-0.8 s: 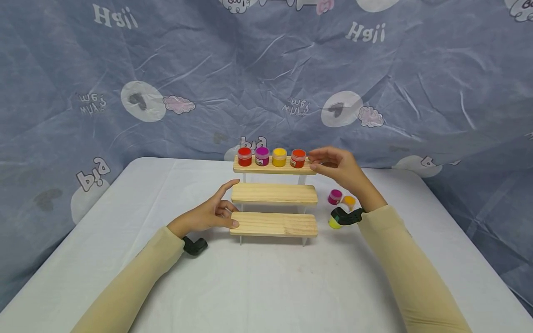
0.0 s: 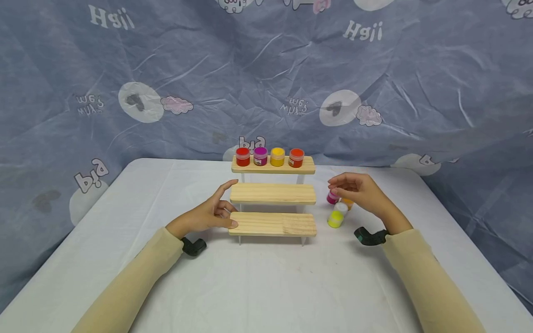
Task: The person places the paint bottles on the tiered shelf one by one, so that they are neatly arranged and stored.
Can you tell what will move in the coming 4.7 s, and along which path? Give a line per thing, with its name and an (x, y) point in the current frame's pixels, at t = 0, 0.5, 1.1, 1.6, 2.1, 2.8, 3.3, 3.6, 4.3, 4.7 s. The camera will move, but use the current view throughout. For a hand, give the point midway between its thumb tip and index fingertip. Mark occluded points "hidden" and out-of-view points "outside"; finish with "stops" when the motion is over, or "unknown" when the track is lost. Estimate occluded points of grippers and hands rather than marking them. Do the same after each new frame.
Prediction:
orange paint jar: (346, 203) (346, 203) (346, 203) (347, 202) (350, 199) (351, 185) (335, 187) (320, 189) (276, 192) (253, 192)
right hand: (337, 187) (352, 191) (356, 201) (353, 202) (357, 199) (359, 184) (342, 186) (325, 189) (282, 192) (260, 190)

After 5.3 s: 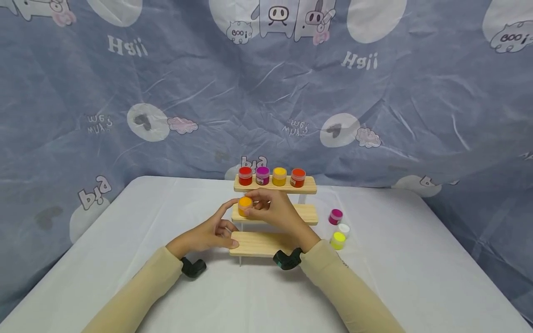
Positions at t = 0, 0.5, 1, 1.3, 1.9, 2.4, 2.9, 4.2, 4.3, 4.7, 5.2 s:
white paint jar: (343, 230) (343, 230) (343, 230) (343, 230) (343, 230) (343, 230) (344, 231) (351, 216) (350, 215) (338, 212) (314, 214)
right hand: (250, 205) (263, 207) (297, 211) (318, 211) (349, 217) (353, 231) (348, 232) (357, 217) (355, 216) (344, 215) (320, 215)

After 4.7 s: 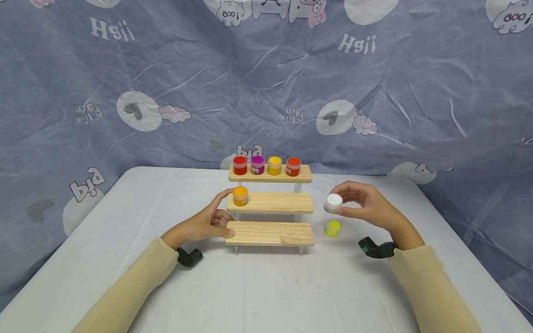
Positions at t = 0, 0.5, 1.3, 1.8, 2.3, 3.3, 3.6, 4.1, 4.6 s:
white paint jar: (333, 203) (309, 204) (273, 199) (260, 196) stops
right hand: (339, 205) (315, 206) (279, 200) (266, 196) (265, 194) (295, 202) (303, 203) (315, 203) (332, 202)

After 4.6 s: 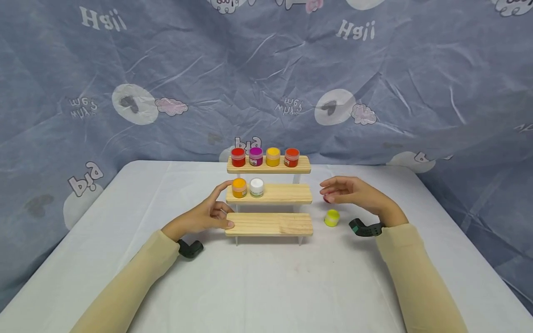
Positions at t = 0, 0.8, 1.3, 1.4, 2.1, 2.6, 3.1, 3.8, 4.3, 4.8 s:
neon yellow paint jar: (331, 217) (331, 217) (331, 218) (331, 218) (329, 208) (319, 203) (301, 193) (287, 191) (278, 189) (275, 186)
right hand: (330, 194) (339, 213) (338, 219) (338, 218) (334, 209) (324, 202) (306, 191) (293, 190) (283, 187) (281, 185)

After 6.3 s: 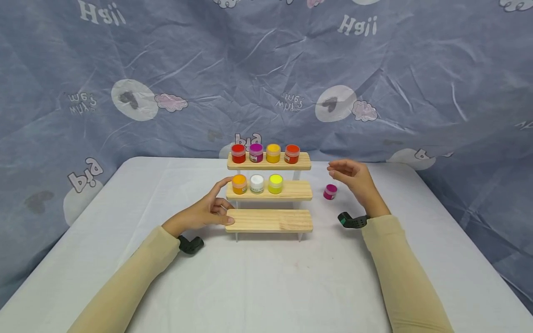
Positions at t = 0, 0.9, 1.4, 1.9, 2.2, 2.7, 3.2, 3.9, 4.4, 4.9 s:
magenta paint jar: (330, 191) (330, 191) (330, 191) (331, 192) (332, 192) (333, 187) (328, 181) (309, 187) (297, 185) (294, 184)
right hand: (334, 169) (340, 183) (337, 187) (336, 191) (337, 191) (339, 186) (334, 180) (316, 186) (306, 183) (302, 183)

